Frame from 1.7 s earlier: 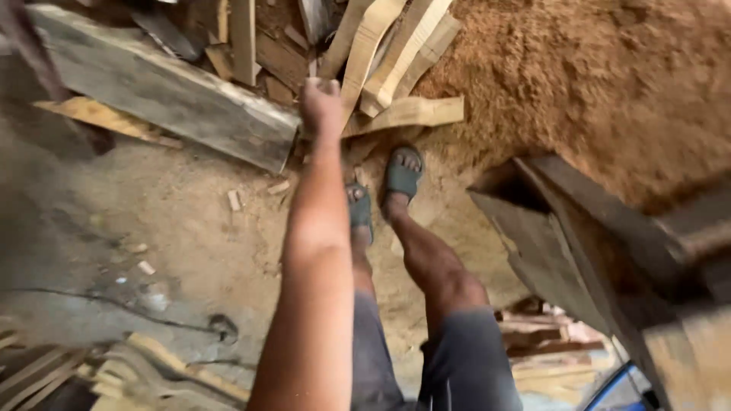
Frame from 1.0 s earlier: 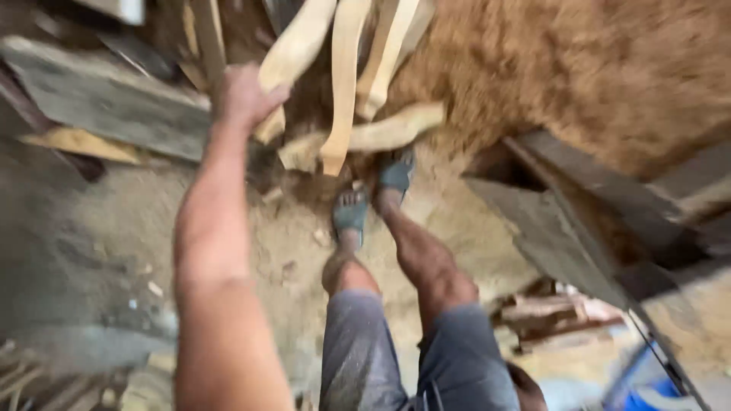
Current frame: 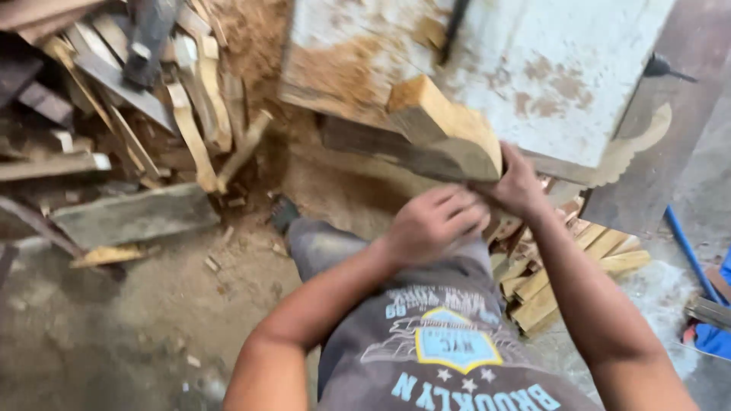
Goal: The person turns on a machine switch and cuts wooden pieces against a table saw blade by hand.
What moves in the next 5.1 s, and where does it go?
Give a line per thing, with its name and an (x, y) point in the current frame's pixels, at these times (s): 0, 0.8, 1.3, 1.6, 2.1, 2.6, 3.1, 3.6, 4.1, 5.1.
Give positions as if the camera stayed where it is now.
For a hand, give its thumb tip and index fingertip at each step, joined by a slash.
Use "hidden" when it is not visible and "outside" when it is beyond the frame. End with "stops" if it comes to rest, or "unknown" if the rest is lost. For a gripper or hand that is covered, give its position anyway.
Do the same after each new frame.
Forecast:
curved wooden furniture leg: (455, 131) (510, 106) (516, 98) (534, 114) (519, 110) (520, 114) (503, 122) (501, 113) (500, 109) (501, 104)
left hand: (476, 221)/(476, 207) (491, 93)/(496, 65) (499, 95)/(503, 58) (511, 103)/(519, 80) (500, 104)/(499, 94) (499, 103)/(496, 90) (504, 139)/(494, 91) (482, 108)/(491, 88) (473, 108)/(482, 92) (479, 100)/(485, 85)
right hand: (468, 179)/(482, 143) (550, 142)/(565, 115) (552, 138)/(565, 107) (568, 112)/(565, 132) (550, 152)/(561, 102) (551, 143)/(564, 115) (547, 144)/(539, 113) (539, 134)/(541, 102) (540, 135)/(534, 107) (542, 128)/(539, 99)

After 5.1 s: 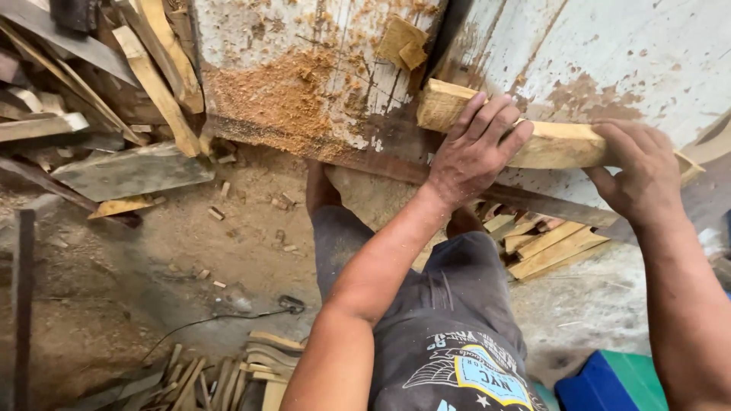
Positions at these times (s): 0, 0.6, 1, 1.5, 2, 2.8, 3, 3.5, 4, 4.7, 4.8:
curved wooden furniture leg: (543, 144) (540, 147) (525, 136) (530, 107) (540, 102) (548, 95) (549, 92) (553, 75) (473, 159) (287, 243) (368, 212)
left hand: (513, 139)/(527, 119) (517, 141)/(528, 122) (522, 129)/(546, 104) (509, 103)/(530, 70) (516, 90)/(541, 57) (518, 75)/(554, 45) (517, 75)/(553, 43) (525, 58)/(562, 23) (372, 294)/(346, 268) (343, 315)/(345, 289) (385, 290)/(387, 269)
right hand: (591, 167)/(600, 134) (581, 175)/(593, 144) (563, 185)/(572, 144) (555, 158)/(583, 119) (556, 151)/(583, 116) (568, 142)/(602, 101) (573, 144)/(601, 103) (579, 134)/(605, 88) (502, 256)/(479, 219) (398, 300)/(388, 258) (433, 253)/(449, 226)

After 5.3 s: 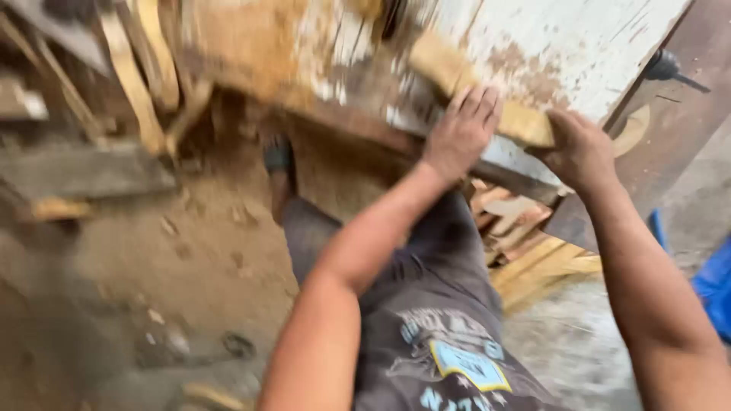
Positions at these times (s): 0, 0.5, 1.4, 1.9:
curved wooden furniture leg: (503, 112) (520, 97) (537, 68) (530, 75)
left hand: (491, 117)/(505, 87) (502, 81)/(507, 62) (512, 53)/(522, 34) (508, 64)/(517, 49)
right hand: (527, 148)/(550, 114) (542, 123)/(562, 98) (571, 97)/(586, 69) (561, 110)/(578, 79)

